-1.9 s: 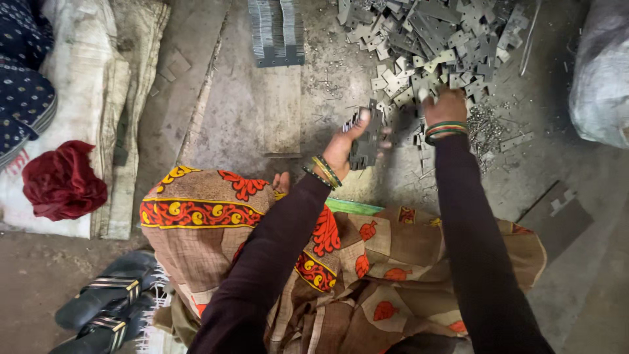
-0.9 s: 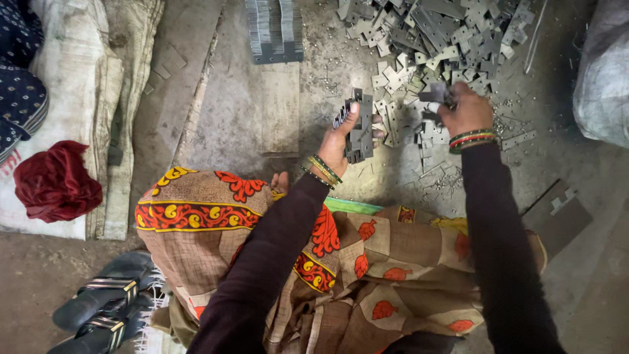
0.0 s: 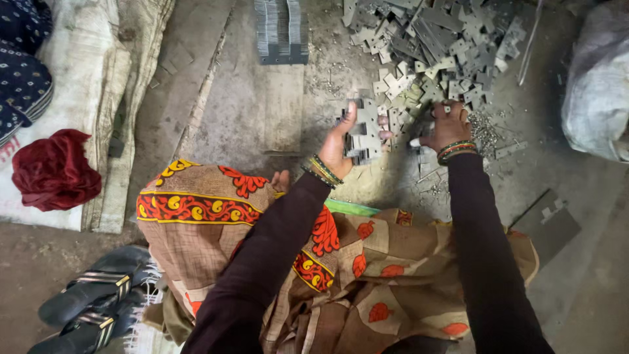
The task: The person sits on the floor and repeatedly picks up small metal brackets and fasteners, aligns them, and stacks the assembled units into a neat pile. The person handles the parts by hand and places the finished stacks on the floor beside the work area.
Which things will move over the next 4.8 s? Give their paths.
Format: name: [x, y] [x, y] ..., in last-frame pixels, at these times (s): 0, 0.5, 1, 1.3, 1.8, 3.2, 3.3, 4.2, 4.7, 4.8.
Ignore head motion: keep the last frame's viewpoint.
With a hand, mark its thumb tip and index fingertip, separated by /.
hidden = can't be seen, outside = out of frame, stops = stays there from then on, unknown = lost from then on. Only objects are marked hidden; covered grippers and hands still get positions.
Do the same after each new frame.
stack of notched metal plates: [364, 132] [356, 125] [344, 113] [355, 121] [363, 124] [357, 124] [360, 119] [360, 123] [354, 120] [352, 119]
small dark magnet: [426, 131] [421, 127] [416, 123] [398, 122] hidden [400, 127] [417, 126] [404, 123] [397, 121] [399, 129]
left hand: [349, 101]/[379, 106] [343, 104]/[370, 106] [360, 113]/[353, 107] [362, 120]/[358, 109] [361, 112]/[363, 109] [337, 97]/[373, 103] [354, 103]/[368, 99] [354, 115]/[367, 111] [359, 112]/[357, 108] [359, 113]/[355, 109]
right hand: [420, 141]/[438, 99] [402, 139]/[413, 117] [403, 131]/[408, 128] [413, 135]/[393, 120] [402, 135]/[409, 118] [397, 138]/[411, 125] [408, 139]/[421, 126] [392, 128]/[401, 107] [397, 136]/[406, 117] [392, 137]/[404, 123]

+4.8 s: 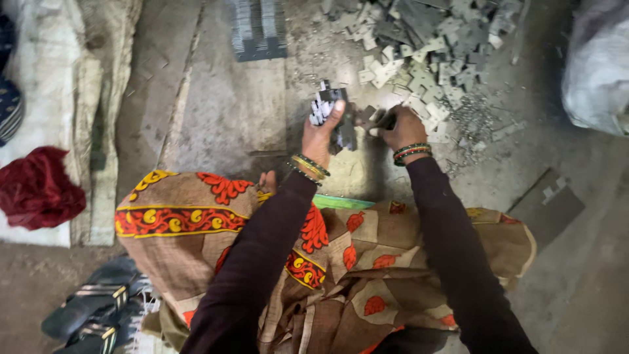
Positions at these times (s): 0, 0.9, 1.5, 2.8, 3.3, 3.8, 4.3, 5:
stack of notched metal plates: [334, 114] [347, 127] [358, 137] [338, 111] [339, 109] [345, 115] [360, 114] [336, 105]
small dark magnet: [386, 120] [445, 120] [415, 103] [375, 117] [389, 118] [437, 117] [413, 78] [424, 83]
left hand: [339, 108]/[337, 103] [353, 115]/[350, 110] [347, 116]/[366, 117] [322, 102]/[327, 104] [332, 106]/[334, 100] [318, 100]/[353, 92] [335, 105]/[350, 100] [317, 96]/[338, 89]
right hand: [380, 129]/[391, 114] [433, 131]/[441, 123] [419, 113]/[418, 98] [367, 128]/[369, 109] [377, 128]/[388, 113] [428, 116]/[450, 110] [407, 85]/[430, 67] [419, 89]/[429, 77]

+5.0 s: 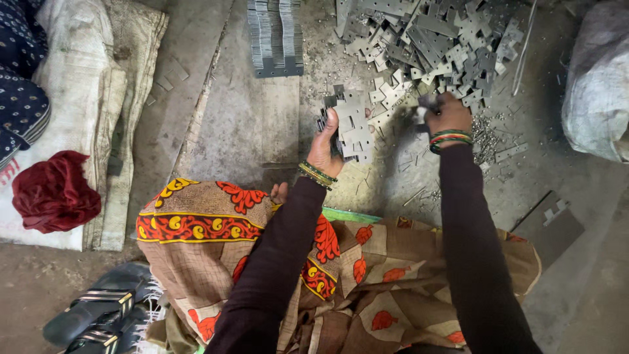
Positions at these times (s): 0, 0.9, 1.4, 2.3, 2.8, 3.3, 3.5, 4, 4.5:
stack of notched metal plates: [348, 124] [336, 114] [312, 115] [319, 122] [348, 129] [351, 141] [351, 146] [358, 151] [353, 152]
small dark magnet: [431, 105] [446, 136] [453, 152] [407, 188] [444, 147] hidden hidden hidden hidden
left hand: [331, 115]/[350, 109] [306, 119]/[336, 101] [278, 133]/[306, 111] [283, 129]/[316, 107] [329, 129]/[349, 119] [343, 154]/[351, 132] [342, 188]/[319, 130] [347, 182]/[347, 144] [348, 176]/[343, 140]
right hand: [427, 110]/[436, 100] [365, 154]/[365, 139] [444, 146]/[449, 140] [416, 194]/[413, 180] [431, 147]/[439, 140] [354, 177]/[367, 139] [360, 176]/[359, 146] [353, 181]/[381, 144] [358, 180]/[378, 139]

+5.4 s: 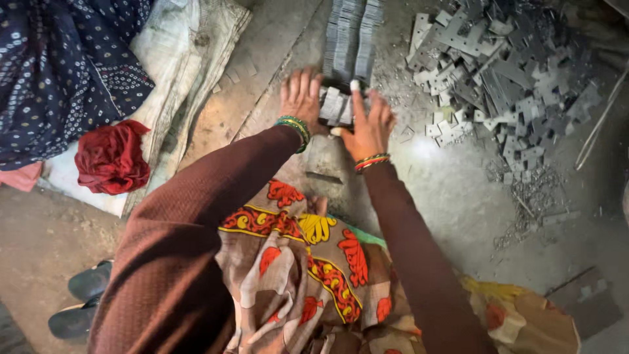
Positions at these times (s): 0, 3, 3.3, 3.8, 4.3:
small dark magnet: hidden hidden [547, 46] [501, 116] [476, 115]
heap of loose metal plates: [501, 79] [506, 75] [488, 76] [508, 79] [506, 79]
right hand: [339, 131]/[359, 86] [472, 21]/[484, 14] [540, 56]/[555, 49] [498, 123]/[511, 107] [467, 121]/[483, 116]

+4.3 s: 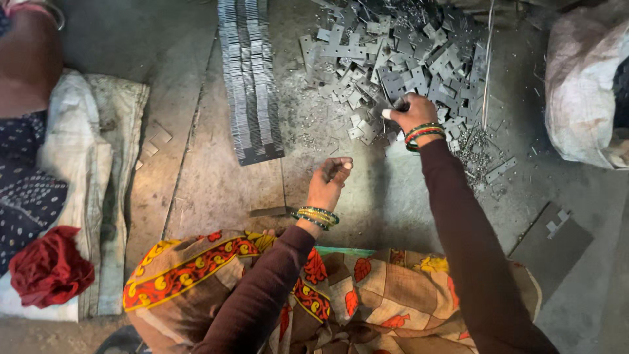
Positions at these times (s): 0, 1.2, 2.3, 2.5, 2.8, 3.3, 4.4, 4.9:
stack of notched metal plates: hidden hidden hidden hidden [331, 218] [321, 207] [338, 220] [287, 185]
small dark magnet: [400, 105] [418, 106] [399, 141] [395, 162] [408, 166] [375, 197] hidden [351, 180]
heap of loose metal plates: [403, 71] [405, 65] [371, 108] [362, 119] stops
left hand: [349, 168]/[349, 164] [398, 268]/[418, 245] [332, 307]/[334, 270] [319, 203]/[334, 186] [310, 188]/[349, 184] [309, 188]/[327, 186] [336, 194]/[344, 206] [277, 170]/[296, 172]
right hand: [394, 113]/[407, 104] [417, 118]/[420, 100] [391, 146]/[394, 133] [394, 165]/[393, 147] [407, 180]/[420, 155] [384, 194]/[381, 184] [374, 194]/[383, 169] [354, 185]/[351, 165]

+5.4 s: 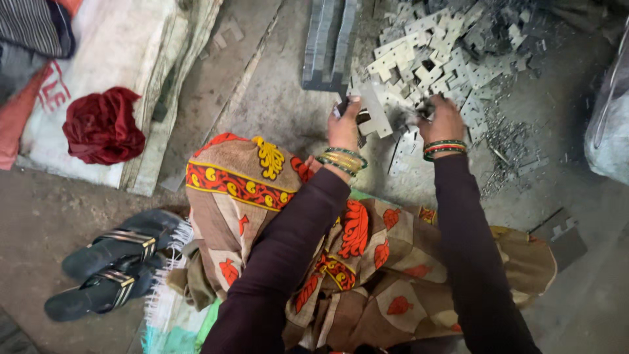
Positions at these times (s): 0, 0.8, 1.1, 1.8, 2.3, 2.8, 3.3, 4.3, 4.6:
stack of notched metal plates: [364, 113] [367, 122] [368, 132] [361, 124] [370, 142] [368, 152] [350, 116] [343, 105] [342, 108]
small dark magnet: [426, 110] [409, 130] [427, 140] [422, 147] [403, 158] [412, 141] [423, 120] [379, 83] [394, 99]
left hand: [355, 101]/[356, 103] [343, 91]/[383, 104] [357, 97]/[373, 109] [366, 101]/[374, 116] [371, 107]/[383, 130] [383, 125]/[368, 140] [352, 93]/[358, 107] [332, 78]/[356, 85] [341, 85]/[338, 94]
right hand: [418, 125]/[426, 107] [414, 150]/[408, 126] [428, 151]/[430, 132] [421, 164]/[431, 141] [401, 157]/[429, 151] [403, 142]/[400, 115] [407, 128]/[413, 123] [376, 101]/[381, 66] [380, 107]/[392, 104]

